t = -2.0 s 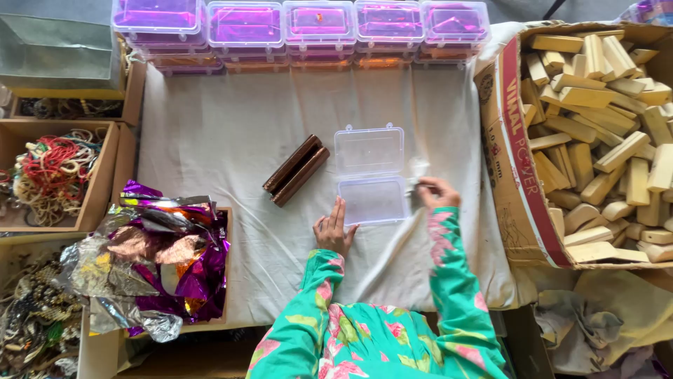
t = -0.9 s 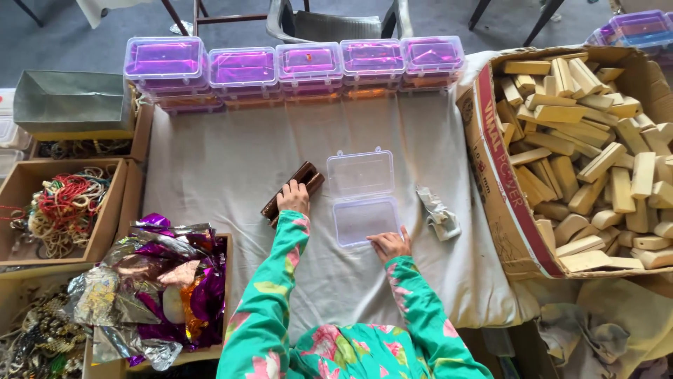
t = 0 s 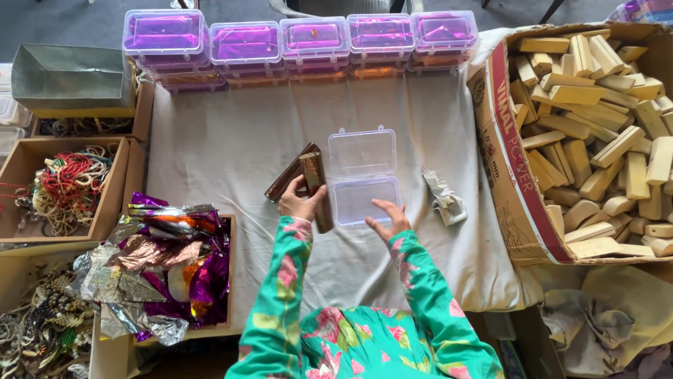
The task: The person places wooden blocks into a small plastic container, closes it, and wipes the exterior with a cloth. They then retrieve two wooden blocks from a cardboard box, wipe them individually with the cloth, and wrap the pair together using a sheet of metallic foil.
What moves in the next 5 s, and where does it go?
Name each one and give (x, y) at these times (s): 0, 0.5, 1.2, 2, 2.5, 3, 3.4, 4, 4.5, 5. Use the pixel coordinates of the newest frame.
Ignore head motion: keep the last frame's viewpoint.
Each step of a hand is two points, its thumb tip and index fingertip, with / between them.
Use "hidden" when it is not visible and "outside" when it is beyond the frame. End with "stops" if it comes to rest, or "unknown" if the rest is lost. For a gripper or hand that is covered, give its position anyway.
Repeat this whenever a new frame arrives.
bronze foil-wrapped block: (317, 189) (357, 205) (362, 202) (364, 204) (364, 204) (366, 204) (365, 209) (360, 206) stops
bronze foil-wrapped block: (290, 173) (290, 173) (290, 173) (290, 173) (290, 173) (290, 173) (290, 173) (294, 161) (292, 172) (335, 192)
left hand: (324, 189)/(306, 177) (358, 212)/(349, 197) (353, 208)/(351, 196) (356, 219)/(354, 207) (349, 217)/(344, 207) (344, 216)/(345, 212) (341, 219)/(342, 214) (297, 176)/(283, 154) (298, 182)/(283, 174) (343, 205)/(338, 194)
right hand: (367, 225)/(371, 204) (376, 203)/(370, 203) (377, 209)/(375, 198) (372, 214)/(370, 196) (374, 211)/(374, 197) (394, 206)/(391, 202) (390, 212)/(390, 207) (370, 223)/(372, 210) (364, 221)/(362, 216) (364, 198)/(360, 188)

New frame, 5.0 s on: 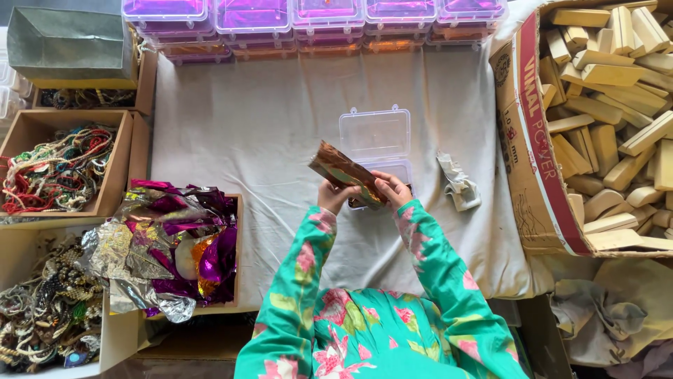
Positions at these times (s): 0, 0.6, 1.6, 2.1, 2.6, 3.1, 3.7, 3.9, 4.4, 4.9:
clear plastic container with hinged lid: (377, 163) (377, 163) (377, 163) (377, 163) (377, 163) (376, 174) (377, 184) stops
bronze foil-wrapped block: (349, 175) (368, 188) (375, 175) stops
left hand: (356, 188)/(351, 176) (368, 198)/(363, 177) (359, 184)/(360, 167) (344, 184)/(339, 179) (350, 183)/(346, 176) (344, 183)/(332, 162) (325, 169)/(338, 169) (327, 170)/(339, 170) (349, 182)/(342, 169) (354, 185)/(343, 167)
right hand: (378, 182)/(374, 171) (394, 183)/(392, 179) (394, 175)/(394, 168) (416, 179)/(416, 174) (405, 176)/(405, 167) (409, 177)/(417, 148) (411, 167)/(407, 154) (420, 153)/(404, 156) (406, 175)/(405, 157) (404, 176)/(406, 155)

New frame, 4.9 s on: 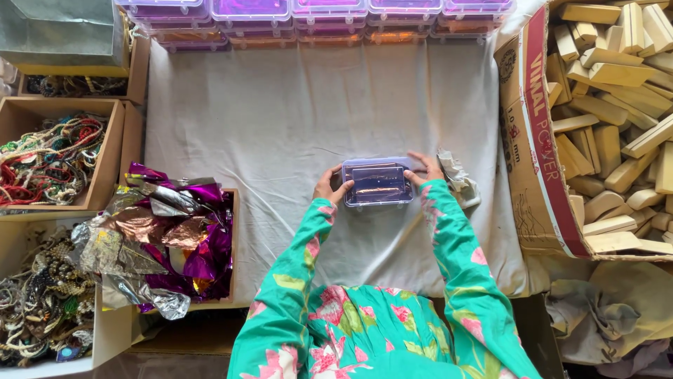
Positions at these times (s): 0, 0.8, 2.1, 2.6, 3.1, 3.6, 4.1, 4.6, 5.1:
clear plastic container with hinged lid: (377, 182) (384, 195) stops
small white cloth: (460, 180) (445, 173) (379, 182) (365, 174) (368, 200) (383, 171) (377, 185) (377, 184) (383, 192)
left hand: (352, 183)/(340, 165) (331, 186)/(325, 175) (362, 178)/(352, 185) (367, 166)/(355, 174) (357, 163)/(359, 169) (344, 167)/(339, 166) (360, 205)/(337, 174) (362, 207)/(356, 197) (356, 184)/(350, 188)
right hand: (402, 175)/(405, 154) (440, 179)/(446, 168) (396, 181)/(394, 176) (385, 181)/(389, 156) (392, 184)/(363, 170) (414, 171)/(416, 164) (411, 185)/(416, 175) (389, 206)/(394, 183) (408, 181)/(407, 174)

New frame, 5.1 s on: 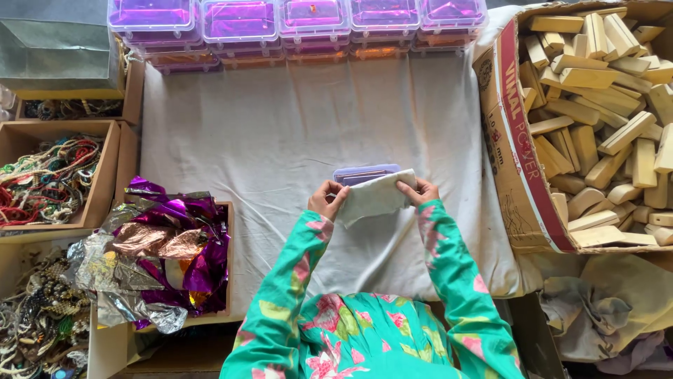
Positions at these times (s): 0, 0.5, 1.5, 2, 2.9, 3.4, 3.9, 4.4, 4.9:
clear plastic container with hinged lid: (368, 177) (368, 177) (362, 192) (360, 193) (362, 191) (363, 193) (363, 191) (359, 193) (347, 188)
small white cloth: (374, 196) (367, 195) (382, 183) (371, 199) (357, 187) (359, 189) (365, 188) (381, 191) (378, 190)
left hand: (349, 189)/(343, 193) (344, 181)/(361, 182) (363, 222)/(335, 182) (360, 214)/(330, 182) (353, 212)/(331, 183) (350, 205)/(328, 182) (357, 210)/(329, 183) (359, 218)/(329, 184) (358, 212)/(326, 181)
right hand: (399, 185)/(398, 179) (368, 197)/(377, 180) (374, 203)/(375, 181) (369, 219)/(365, 202) (344, 211)/(343, 185) (341, 208)/(350, 178) (347, 206)/(357, 177) (362, 201)/(366, 177) (359, 209)/(366, 181)

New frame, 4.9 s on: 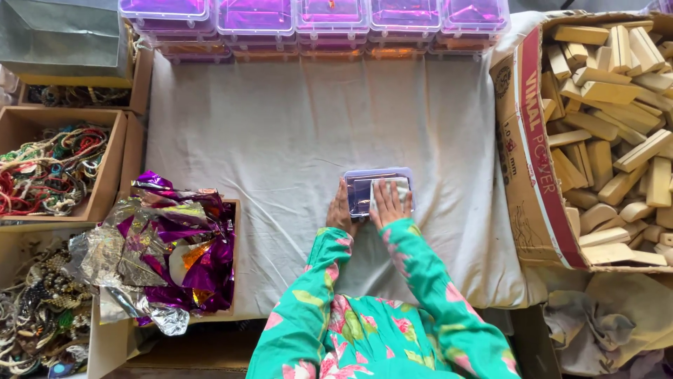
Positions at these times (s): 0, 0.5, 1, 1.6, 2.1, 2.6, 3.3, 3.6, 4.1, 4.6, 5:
small white cloth: (390, 193) (376, 191) (389, 192) (373, 192) (365, 190) (382, 201) (395, 198) (365, 191) (383, 201) (367, 201) (372, 196)
left hand: (370, 214)/(340, 181) (363, 212)/(340, 185) (372, 215)/(339, 185) (366, 213)/(339, 187) (354, 208)/(339, 186) (364, 217)/(340, 184) (367, 219)/(339, 186) (357, 212)/(340, 189) (366, 223)/(341, 187) (359, 214)/(339, 189) (362, 218)/(340, 188)
right hand: (370, 210)/(379, 183) (353, 210)/(361, 180) (363, 209)/(373, 181) (356, 212)/(359, 184) (348, 209)/(350, 180) (367, 223)/(370, 193) (378, 220)/(382, 191) (344, 213)/(345, 185) (369, 227)/(370, 198) (350, 226)/(351, 196) (354, 222)/(356, 192)

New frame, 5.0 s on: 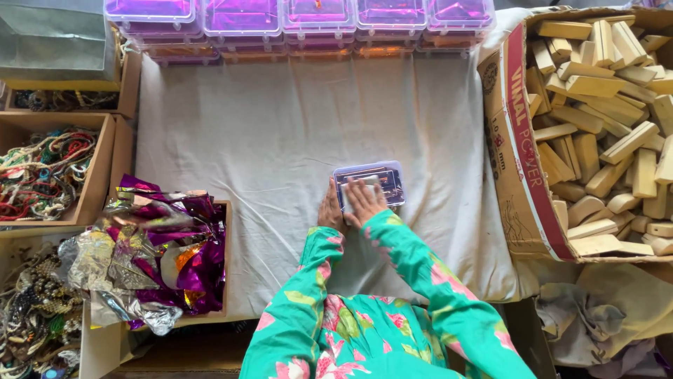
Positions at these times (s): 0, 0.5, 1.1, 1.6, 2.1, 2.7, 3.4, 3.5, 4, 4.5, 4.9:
clear plastic container with hinged lid: (370, 186) (366, 189) (370, 190) (370, 191) (371, 188) (376, 188) (307, 84) (291, 51) (248, 6) outside outside
small white cloth: (363, 189) (383, 184) (366, 181) (375, 185) (397, 189) (430, 216) stops
left hand: (354, 211)/(331, 181) (360, 214)/(329, 182) (358, 216)/(330, 187) (361, 214)/(331, 184) (365, 213)/(333, 181) (380, 199)/(385, 183) (311, 106)/(320, 92) (297, 73)/(306, 58) (267, 42)/(265, 12) (261, 56)/outside (325, 124)/(292, 88)
right hand: (347, 216)/(347, 186) (362, 199)/(374, 171) (345, 198)/(352, 169) (354, 199)/(356, 173) (378, 204)/(384, 177) (432, 220)/(432, 202) stops

